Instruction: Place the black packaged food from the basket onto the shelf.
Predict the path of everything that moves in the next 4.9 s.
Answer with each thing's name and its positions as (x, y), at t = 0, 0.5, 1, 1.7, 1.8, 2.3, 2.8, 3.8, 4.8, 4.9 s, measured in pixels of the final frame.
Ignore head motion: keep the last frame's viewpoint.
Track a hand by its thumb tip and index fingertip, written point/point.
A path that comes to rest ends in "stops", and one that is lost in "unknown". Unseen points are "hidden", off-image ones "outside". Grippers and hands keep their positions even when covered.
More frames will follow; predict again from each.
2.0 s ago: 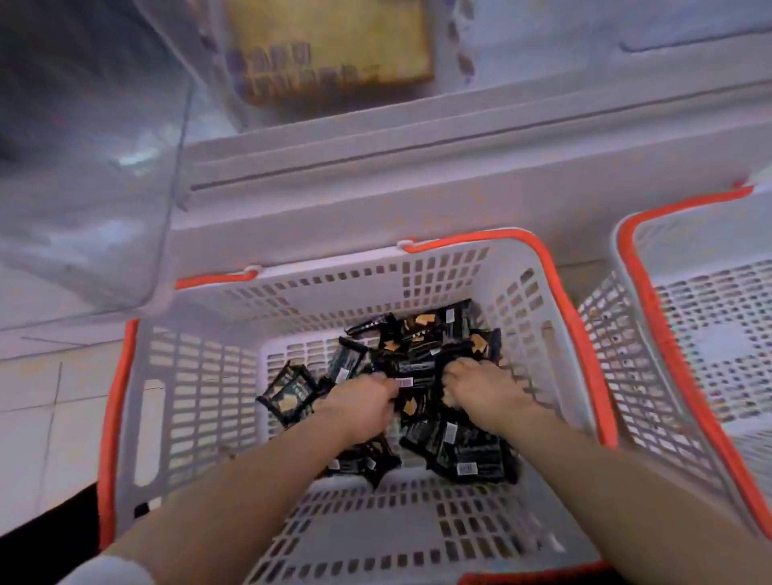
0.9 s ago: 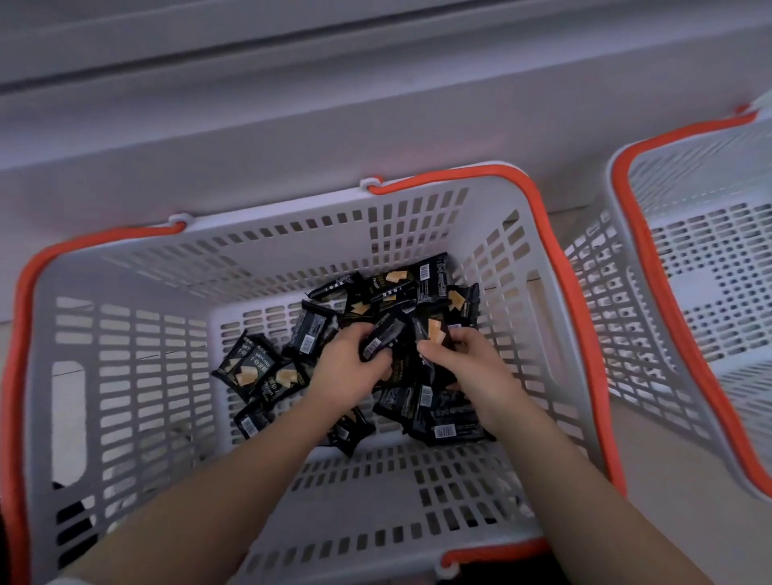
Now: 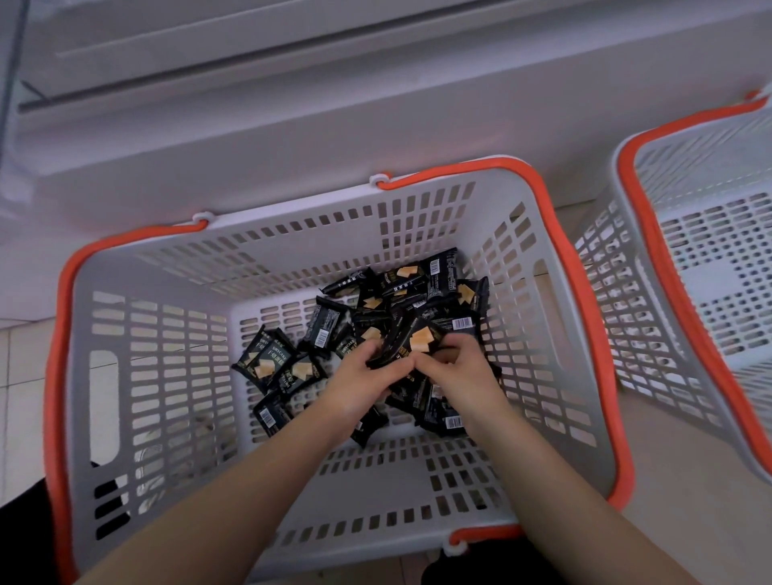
bunch of black cake packets: (417, 341) (404, 362) (442, 346) (426, 326) (406, 315) hidden hidden outside outside outside
black cake packet: (369, 328) (372, 332) (374, 335) (305, 336) (281, 333) hidden hidden hidden hidden hidden
left hand: (412, 355)/(409, 342) (397, 358)/(393, 344) (374, 331)/(350, 343) (315, 333)/(311, 337) (290, 338)/(287, 327) unknown
right hand: (408, 350)/(427, 337) (396, 382)/(398, 340) (429, 341)/(435, 330) (405, 318)/(419, 289) (382, 313)/(387, 280) unknown

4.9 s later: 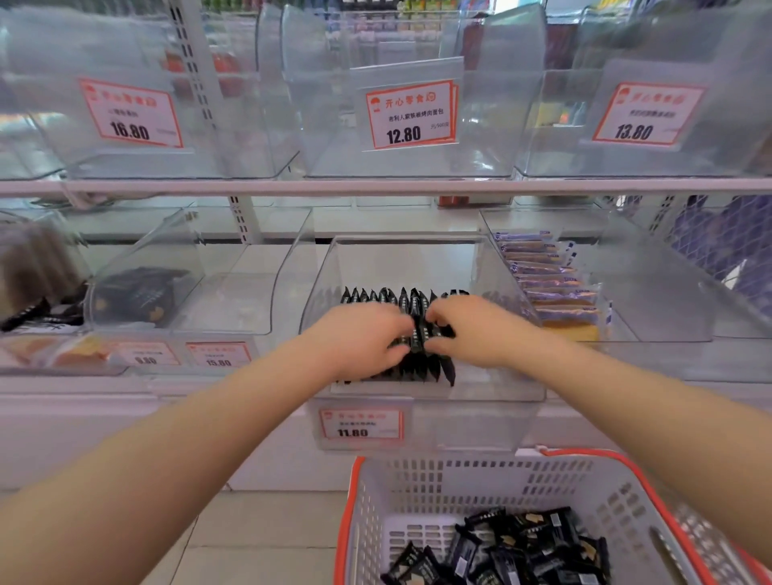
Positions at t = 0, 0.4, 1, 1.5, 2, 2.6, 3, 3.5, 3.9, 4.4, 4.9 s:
left hand: (409, 341)/(407, 331) (488, 524)/(475, 510) outside outside outside (474, 574)/outside outside outside outside outside outside
right hand: (421, 340)/(426, 318) (515, 505)/(530, 512) outside outside outside outside outside outside outside outside outside

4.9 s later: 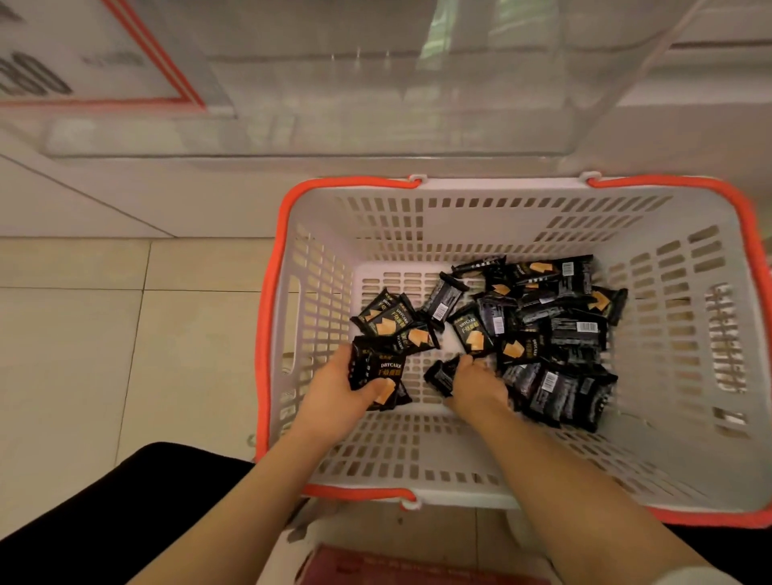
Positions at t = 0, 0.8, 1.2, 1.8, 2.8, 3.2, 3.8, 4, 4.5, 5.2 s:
bunch of black cake packets: (378, 372) (423, 412) (421, 479) (521, 429) hidden hidden outside outside outside outside
pair of black cake packets: (444, 376) (476, 378) (485, 436) (640, 349) hidden hidden hidden hidden hidden hidden
left hand: (386, 375)/(369, 353) (419, 365)/(453, 384) (441, 444)/(462, 448) (561, 423)/(541, 391) unknown
right hand: (452, 395)/(467, 365) (486, 444)/(490, 418) (499, 546)/(513, 516) outside/(641, 403) unknown

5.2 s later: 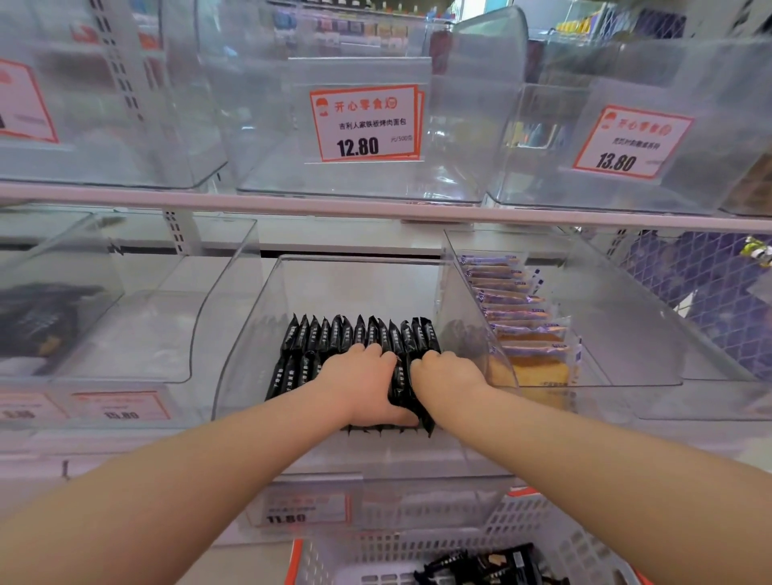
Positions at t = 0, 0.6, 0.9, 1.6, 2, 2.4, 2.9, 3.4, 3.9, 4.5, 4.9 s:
bunch of black cake packets: (414, 388) (388, 387) (385, 387) (395, 390) (433, 399) stops
left hand: (414, 414)/(384, 372) (352, 412)/(329, 370) (353, 394)/(334, 363) (283, 381)/(301, 364) (422, 433)/(416, 413) outside outside outside outside outside outside
right hand: (431, 388)/(422, 365) (407, 392)/(393, 359) (379, 414)/(386, 367) (406, 391)/(399, 369) (455, 429)/(440, 420) outside outside outside outside outside outside

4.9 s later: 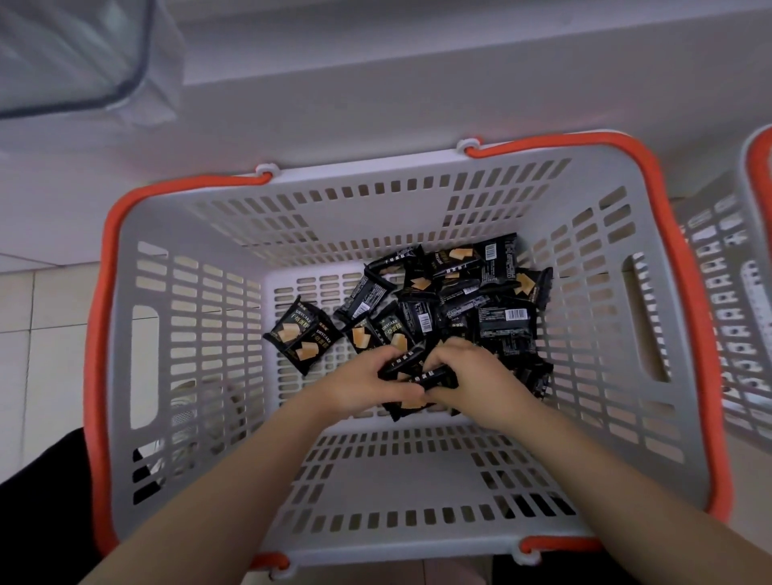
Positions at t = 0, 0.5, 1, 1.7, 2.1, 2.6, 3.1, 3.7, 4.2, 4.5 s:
bunch of black cake packets: (420, 379) (421, 357) (439, 356) (539, 281) hidden hidden hidden hidden hidden hidden
pair of black cake packets: (303, 334) (303, 334) (312, 323) (340, 281) hidden hidden hidden hidden hidden hidden
left hand: (426, 384)/(422, 367) (410, 348)/(425, 340) (323, 342)/(280, 305) (346, 279)/(334, 247) unknown
right hand: (419, 391)/(418, 368) (408, 341)/(405, 333) (431, 333)/(427, 327) (520, 278)/(507, 252) (303, 307)/(253, 235) unknown

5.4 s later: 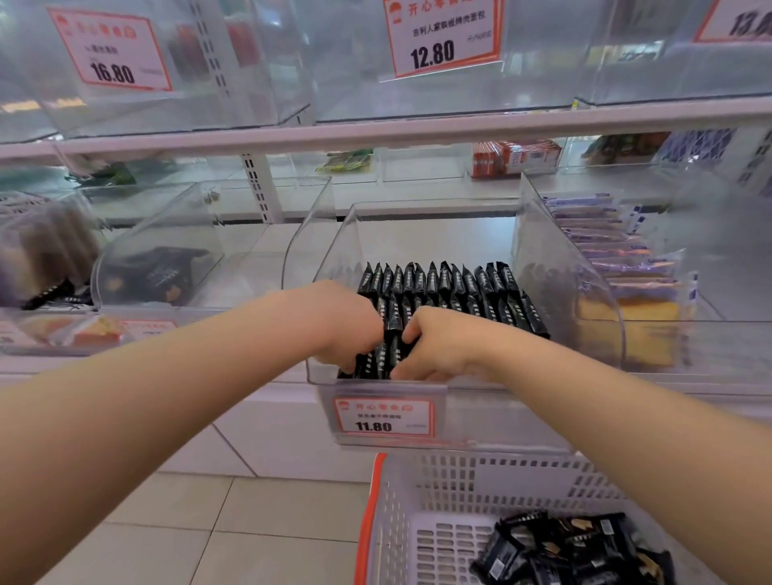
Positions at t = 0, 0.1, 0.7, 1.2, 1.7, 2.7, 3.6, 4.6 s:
left hand: (354, 356)/(361, 345) (361, 368)/(365, 346) (441, 342)/(424, 339) (602, 562)/(587, 547) outside outside (599, 580)/outside (520, 563)/(516, 563)
right hand: (388, 377)/(400, 364) (388, 378)/(420, 380) (463, 339)/(456, 331) (696, 549)/(686, 549) outside (637, 584)/(617, 579) outside outside

